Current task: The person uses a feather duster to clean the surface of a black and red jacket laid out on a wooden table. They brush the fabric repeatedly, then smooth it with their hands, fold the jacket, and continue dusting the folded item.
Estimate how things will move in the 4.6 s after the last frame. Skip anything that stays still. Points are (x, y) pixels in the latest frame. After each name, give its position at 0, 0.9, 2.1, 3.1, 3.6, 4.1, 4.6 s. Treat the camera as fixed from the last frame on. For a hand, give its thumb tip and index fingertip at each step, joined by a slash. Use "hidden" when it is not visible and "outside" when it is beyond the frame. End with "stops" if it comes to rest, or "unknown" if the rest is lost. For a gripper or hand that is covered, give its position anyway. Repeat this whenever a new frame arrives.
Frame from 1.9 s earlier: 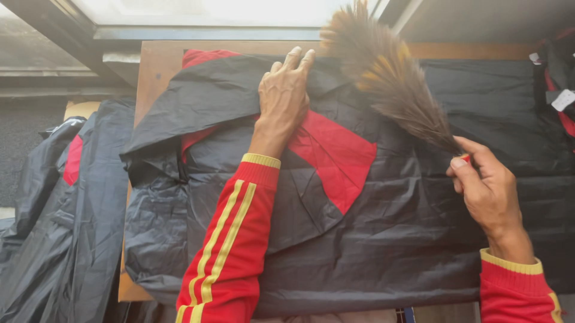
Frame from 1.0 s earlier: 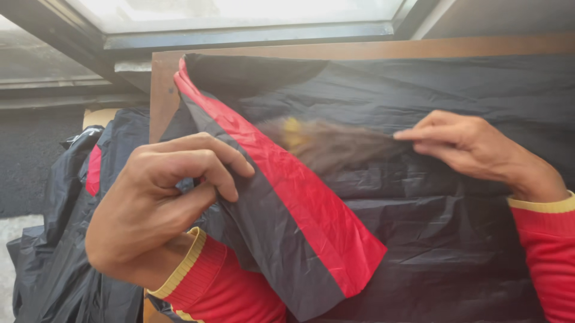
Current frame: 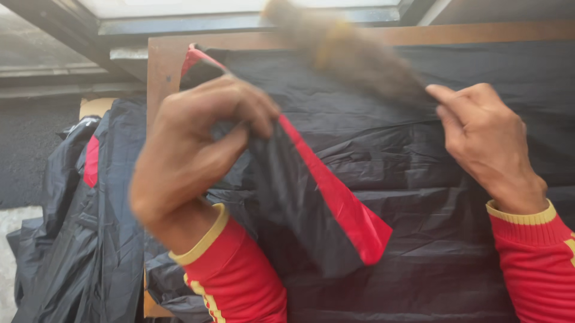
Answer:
feather duster with red handle: (370, 65) (330, 141) (333, 170) (410, 146) (332, 177) (335, 172) (349, 173)
black and red jacket: (355, 188) (374, 195) stops
left hand: (244, 131)/(269, 131) (283, 126)/(267, 97) (275, 136)/(292, 89) (292, 123)/(289, 87) (279, 136)/(302, 94) (292, 125)/(296, 90) (294, 123)/(288, 102)
right hand: (443, 115)/(431, 92) (388, 221)/(382, 187) (393, 270)/(392, 237) (425, 241)/(451, 214) (371, 280)/(377, 255) (384, 266)/(380, 236) (427, 254)/(425, 225)

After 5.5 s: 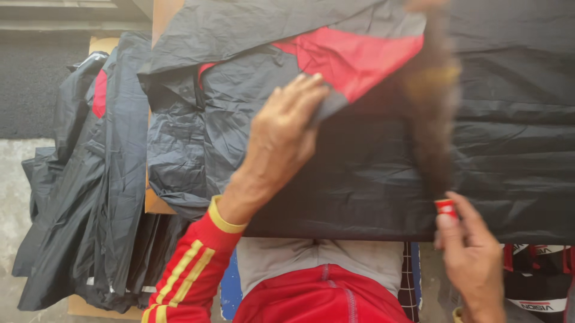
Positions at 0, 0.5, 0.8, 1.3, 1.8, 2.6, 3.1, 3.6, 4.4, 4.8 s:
feather duster with red handle: (433, 121) (347, 153) (342, 233) (469, 153) (415, 143) (439, 116) (527, 131) (541, 127) (384, 153) (569, 119)
black and red jacket: (368, 112) (362, 110) (365, 116) (381, 115) (328, 114) stops
left hand: (309, 117)/(325, 92) (304, 97)/(309, 69) (298, 86)/(302, 66) (334, 162)/(337, 124) (351, 261)/(396, 202) (349, 188)/(349, 136) (393, 122)/(392, 74) (385, 112)/(376, 63) (384, 111)/(375, 62) (324, 73)/(302, 21)
right hand: (443, 220)/(449, 194) (396, 237)/(388, 208) (416, 283)/(400, 256) (492, 249)/(492, 228) (456, 240)/(458, 216) (442, 219)/(448, 194) (517, 234)/(517, 214) (526, 232)/(529, 213) (451, 235)/(450, 210) (552, 217)/(563, 210)

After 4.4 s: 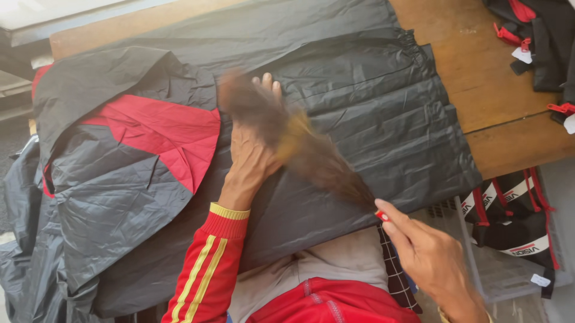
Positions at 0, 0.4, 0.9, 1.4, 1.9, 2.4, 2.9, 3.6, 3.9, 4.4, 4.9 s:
feather duster with red handle: (316, 160) (463, 83) (356, 79) (409, 49) (348, 66) (322, 68) (300, 91) (339, 106) (385, 68) (436, 56) (503, 51)
left hand: (301, 122)/(276, 82) (228, 107)/(191, 67) (233, 118)/(184, 79) (270, 111)/(230, 72) (287, 120)/(247, 75) (279, 124)/(245, 84) (278, 125)/(245, 87) (279, 149)/(258, 106) (278, 148)/(257, 105) (278, 150)/(256, 106) (277, 160)/(264, 127)
right hand: (396, 220)/(389, 196) (476, 177)/(487, 165) (405, 151)/(423, 151) (443, 123)/(463, 121) (390, 144)/(416, 146) (376, 146)/(399, 137) (369, 155)/(369, 128) (379, 207)/(384, 179) (418, 156)/(427, 131) (456, 146)/(464, 120) (395, 223)/(407, 165)

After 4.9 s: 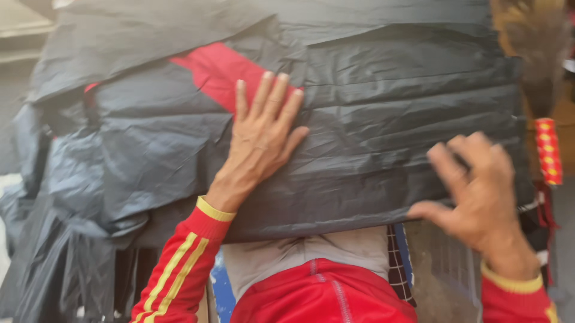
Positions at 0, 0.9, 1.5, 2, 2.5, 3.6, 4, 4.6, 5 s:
black and red jacket: (283, 117) (311, 128) (300, 111) (272, 75) (271, 85) (271, 66) stops
left hand: (307, 131)/(300, 93) (111, 19)/outside (56, 1)/outside (11, 125)/(33, 126) (92, 168)/(124, 126) (371, 115)/(375, 86) (434, 41)/(458, 10) (448, 22)/outside (448, 23)/outside
right hand: (417, 209)/(439, 151) (456, 1)/outside outside (491, 55)/(479, 27) (485, 86)/(458, 64) (413, 82)/(429, 48) (415, 83)/(435, 50) (421, 84)/(445, 47) (447, 56)/(464, 33)

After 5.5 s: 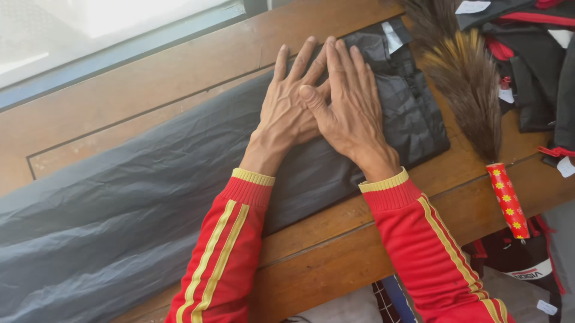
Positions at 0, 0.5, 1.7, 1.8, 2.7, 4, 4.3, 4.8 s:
left hand: (343, 100)/(349, 57) (344, 96)/(352, 59) (283, 193)/(224, 147) (285, 191)/(225, 148) (303, 202)/(232, 146) (344, 164)/(311, 116) (354, 160)/(312, 116) (336, 188)/(261, 117)
right hand: (304, 90)/(332, 42) (328, 79)/(347, 42) (278, 136)/(298, 97) (277, 136)/(297, 97) (253, 162)/(281, 97) (323, 165)/(335, 118) (289, 140)/(303, 88) (296, 140)/(304, 94)

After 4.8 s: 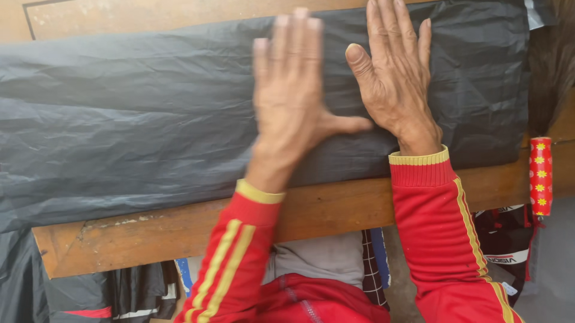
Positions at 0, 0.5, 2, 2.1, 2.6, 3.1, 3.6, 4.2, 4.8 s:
black and red jacket: (238, 115) (238, 115) (238, 115) (238, 115) (238, 115) (238, 115) (238, 115) (238, 115) (222, 117)
left hand: (367, 128)/(314, 18) (320, 124)/(237, 28) (315, 123)/(232, 32) (314, 123)/(233, 30) (279, 87)/(235, 31) (209, 126)/(93, 49) (160, 105)/(92, 48) (153, 102)/(93, 50) (140, 96)/(90, 51)
right hand: (351, 53)/(371, 2) (317, 63)/(348, 0) (321, 65)/(359, 15) (336, 59)/(384, 12) (235, 73)/(267, 17) (251, 76)/(276, 18) (122, 106)/(157, 35) (122, 100)/(154, 32) (75, 103)/(114, 37)

